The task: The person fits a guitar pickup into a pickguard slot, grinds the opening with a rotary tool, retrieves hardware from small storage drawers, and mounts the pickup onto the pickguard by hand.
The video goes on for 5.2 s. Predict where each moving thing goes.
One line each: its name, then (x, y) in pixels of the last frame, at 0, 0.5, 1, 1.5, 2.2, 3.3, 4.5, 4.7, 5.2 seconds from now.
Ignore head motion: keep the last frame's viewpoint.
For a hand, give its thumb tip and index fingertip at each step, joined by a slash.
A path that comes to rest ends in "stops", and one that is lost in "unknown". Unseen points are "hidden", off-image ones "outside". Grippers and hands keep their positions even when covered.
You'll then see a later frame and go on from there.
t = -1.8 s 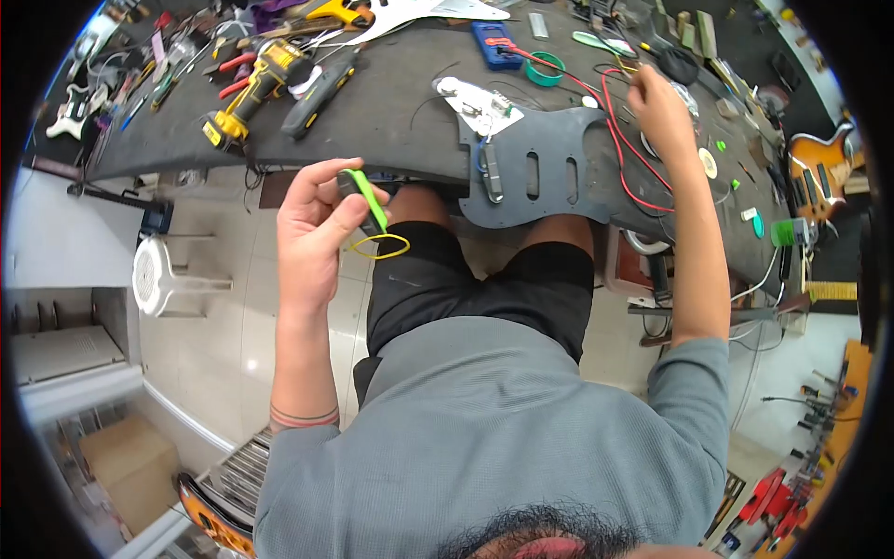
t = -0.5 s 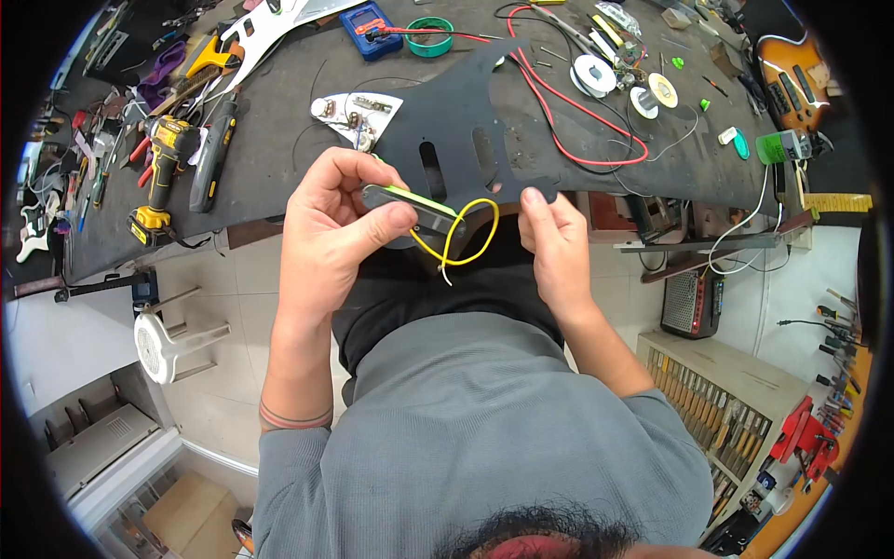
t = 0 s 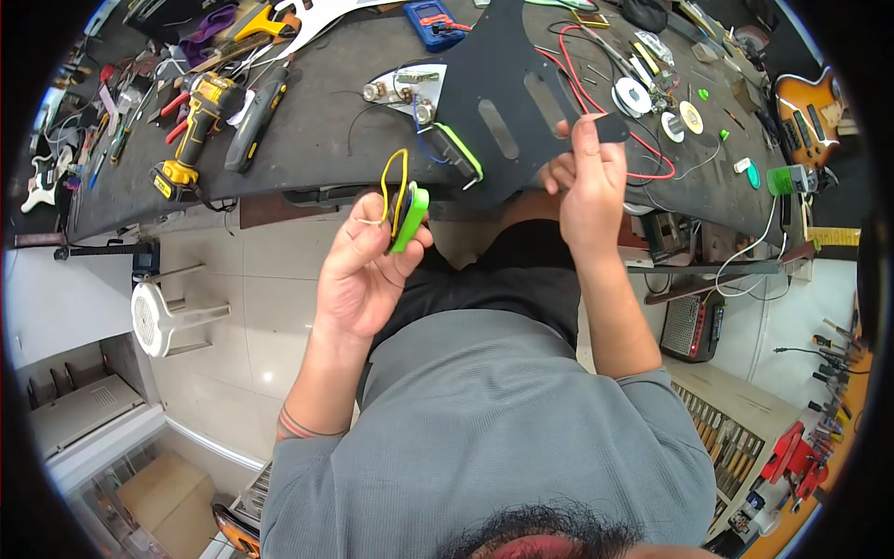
black pickguard with electronics: (500, 112) (483, 157) (443, 251) (415, 254) (404, 270) (437, 261) (398, 249) (381, 244) (392, 245)
green pickup with yellow wire: (408, 218) (422, 266) (432, 252) (388, 274) (392, 277) (426, 273) (378, 285) (363, 273) (342, 244)
long mounting screw: hidden hidden hidden hidden (476, 217) hidden (415, 236) (398, 219) (374, 215)
left hand: (364, 223)/(391, 189) (404, 284)/(429, 233) (425, 268)/(443, 237) (384, 289)/(395, 262) (388, 296)/(403, 269) (412, 291)/(433, 262) (376, 311)/(388, 280) (355, 295)/(373, 264) (328, 255)/(357, 243)
right hand: (589, 119)/(568, 131) (575, 100)/(560, 120) (463, 214)/(470, 219) (600, 63)/(606, 59) (482, 198)/(472, 209) (480, 221)/(462, 231) (426, 225)/(424, 213) (409, 210)/(411, 194) (465, 210)/(448, 203)

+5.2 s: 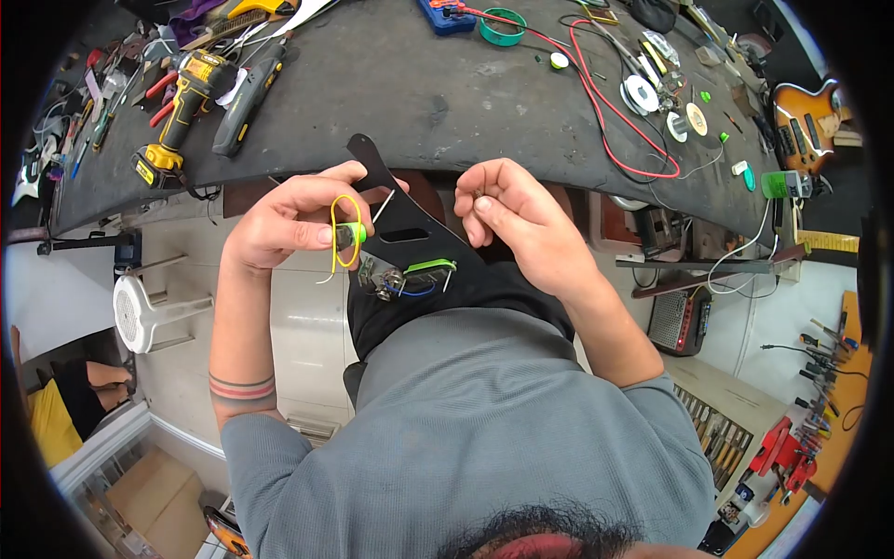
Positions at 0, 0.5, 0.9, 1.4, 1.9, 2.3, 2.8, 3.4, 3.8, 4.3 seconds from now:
black pickguard with electronics: (405, 238) (437, 230) (437, 231) (440, 229) (459, 237) (462, 255) (444, 255) (443, 257) (444, 258) (445, 268)
green pickup with yellow wire: (348, 235) (400, 211) (416, 201) (421, 199) (430, 226) (437, 244) (411, 256) (427, 251) stops
long mounting screw: (384, 204) (448, 181) (446, 172) (457, 186) (467, 200) (462, 233) (459, 235) (461, 231) (459, 231) (449, 245)
small metal spring: hidden (466, 190) (458, 166) (464, 181) (470, 194) (465, 224) (462, 224) (463, 224) (461, 224) (451, 241)
left hand: (333, 248)/(363, 234) (385, 222)/(408, 214) (406, 206)/(420, 203) (407, 203)/(424, 197) (429, 243)/(447, 225) (429, 263)/(440, 234) (403, 277)/(418, 240) (414, 271)/(430, 237) (415, 267)/(432, 235) (405, 267)/(421, 238)
right hand: (479, 201)/(461, 193) (470, 204)/(467, 183) (461, 196)/(468, 176) (465, 184)/(467, 170) (477, 200)/(470, 168) (476, 227)/(470, 205) (472, 224)/(463, 211) (473, 224)/(465, 212) (471, 225)/(463, 213) (468, 237)/(454, 226)

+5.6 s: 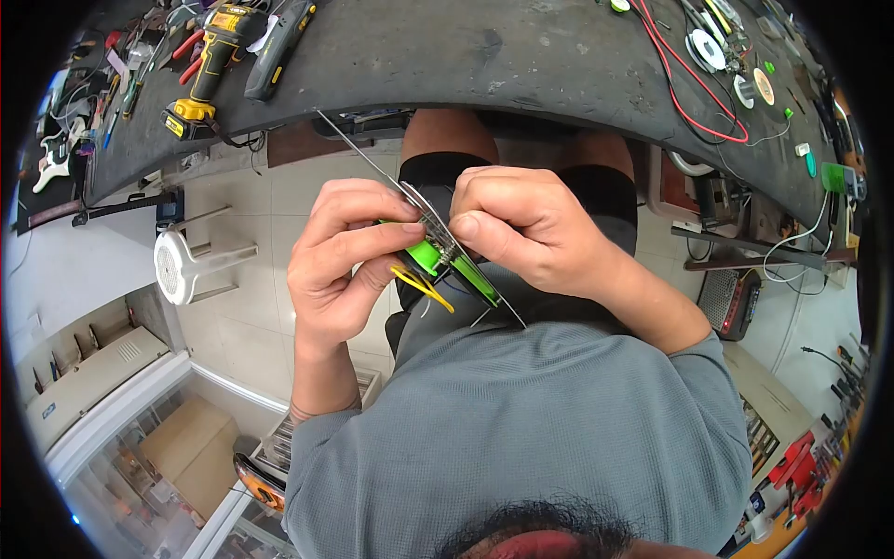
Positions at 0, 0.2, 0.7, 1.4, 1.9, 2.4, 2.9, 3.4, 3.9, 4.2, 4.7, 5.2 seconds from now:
black pickguard with electronics: (444, 238) (436, 237) (449, 235) (515, 216) (517, 215) (513, 216) (503, 213) (448, 186) (368, 215) (372, 248) (394, 267) (394, 264)
green pickup with yellow wire: (420, 257) (418, 260) (425, 250) (515, 162) (527, 163) (531, 172) (513, 184) (442, 173) (369, 174) (371, 167) (364, 192) (342, 194)
left hand: (412, 264)/(415, 231) (410, 266)/(413, 233) (415, 257)/(420, 225) (482, 172)/(492, 142) (497, 172)/(509, 146) (504, 185)/(512, 153) (463, 187)/(476, 120) (434, 205)/(427, 160) (328, 218)/(343, 172) (292, 153)/(321, 56) (338, 196)/(339, 133) (330, 191)/(309, 162)
right hand: (457, 235)/(471, 237) (466, 231)/(464, 229) (466, 225)/(473, 236) (551, 157)/(524, 134) (540, 188)/(541, 140) (537, 192)/(551, 150) (542, 210)/(552, 161) (483, 189)/(477, 130) (411, 141)/(400, 122) (383, 109)/(381, 94) (369, 146)/(371, 132) (400, 321)/(380, 227)

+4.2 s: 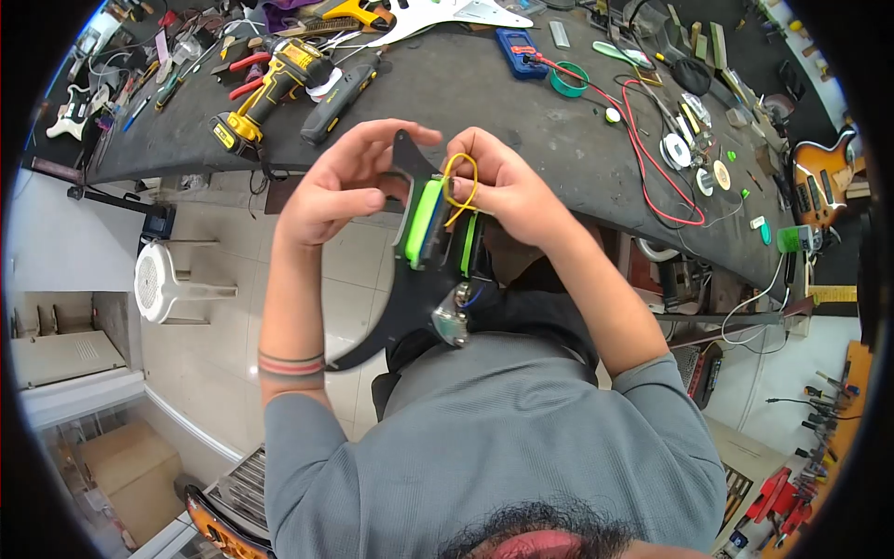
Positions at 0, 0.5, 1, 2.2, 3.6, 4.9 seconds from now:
black pickguard with electronics: (419, 286) (429, 307) (436, 302) (551, 313) (556, 326) (540, 285)
green pickup with yellow wire: (426, 224) (416, 242) (407, 238) (521, 299) (530, 299) (534, 249)
left hand: (381, 194)/(410, 125) (407, 238)/(412, 190) (390, 235)/(374, 207) (542, 298)/(551, 292) (537, 310)/(547, 297) (547, 254)/(547, 248)
right hand: (448, 181)/(444, 168) (423, 207)/(424, 196) (433, 349)/(446, 265) (571, 304)/(567, 292) (675, 79)/(674, 62) (552, 291)/(553, 276)

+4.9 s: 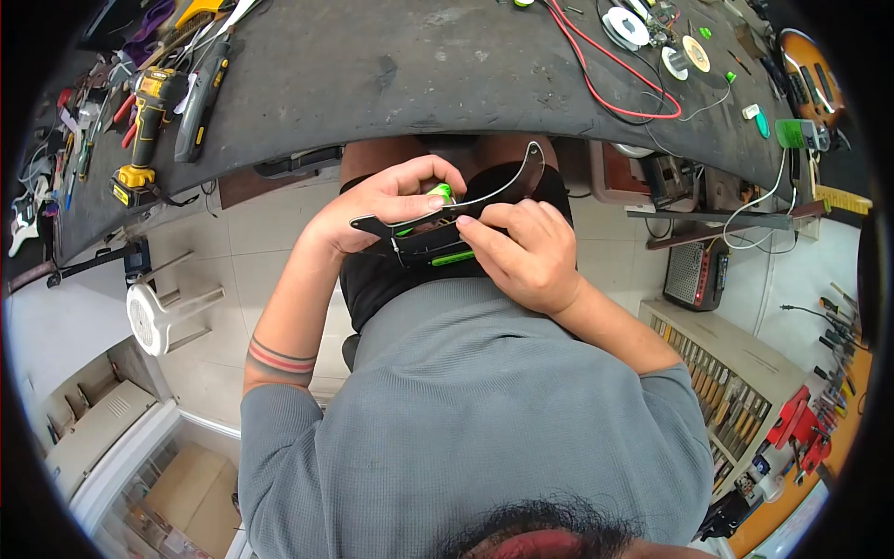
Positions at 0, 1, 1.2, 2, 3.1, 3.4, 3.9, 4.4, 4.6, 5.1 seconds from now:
black pickguard with electronics: (454, 240) (486, 269) (485, 288) (474, 282) (469, 278) (471, 284) (476, 321) (482, 344) (492, 330) (492, 330)
green pickup with yellow wire: (436, 197) (444, 250) (447, 270) (442, 262) (441, 252) (441, 259) (429, 304) (440, 325) (427, 323) (427, 323)
long mounting screw: hidden (470, 264) (470, 281) (472, 266) (471, 265) (473, 270) (481, 300) (489, 319) stops
small metal spring: hidden hidden hidden (466, 237) hidden hidden hidden (473, 275) (469, 275) hidden
left hand: (447, 204)/(460, 187) (471, 264)/(468, 250) (469, 285)/(465, 268) (467, 272)/(463, 254) (465, 266)/(458, 246) (466, 277)/(461, 251) (466, 297)/(471, 284) (456, 310)/(463, 303) (440, 309)/(449, 289) (471, 305)/(470, 306)
right hand: (475, 240)/(466, 227) outside outside (470, 229)/(470, 232) (521, 346)/(467, 229) (561, 301)/(470, 250) (472, 281)/(469, 274) (479, 270)/(471, 261) (477, 277)/(472, 263) (492, 327)/(494, 311)

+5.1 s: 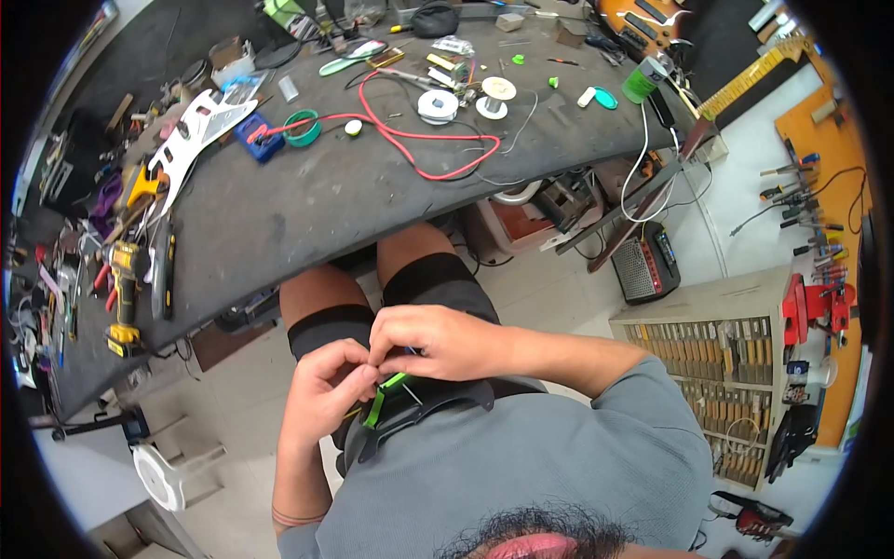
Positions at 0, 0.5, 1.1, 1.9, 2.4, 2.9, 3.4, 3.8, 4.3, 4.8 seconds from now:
left hand: (374, 367)/(376, 370) (374, 351)/(376, 351) (373, 342)/(377, 340) (359, 338)/(355, 331) (357, 339)/(349, 334) (359, 343)/(349, 338) (356, 351)/(345, 345) (357, 355)/(344, 345) (357, 356)/(348, 340) (346, 340)/(340, 326)
right hand: (388, 375)/(384, 363) (393, 357)/(395, 340) (390, 347)/(396, 329) (370, 337)/(372, 322) (371, 336)/(372, 324) (370, 340)/(375, 329) (370, 348)/(378, 336) (373, 348)/(382, 336) (373, 348)/(384, 336) (358, 333)/(363, 324)

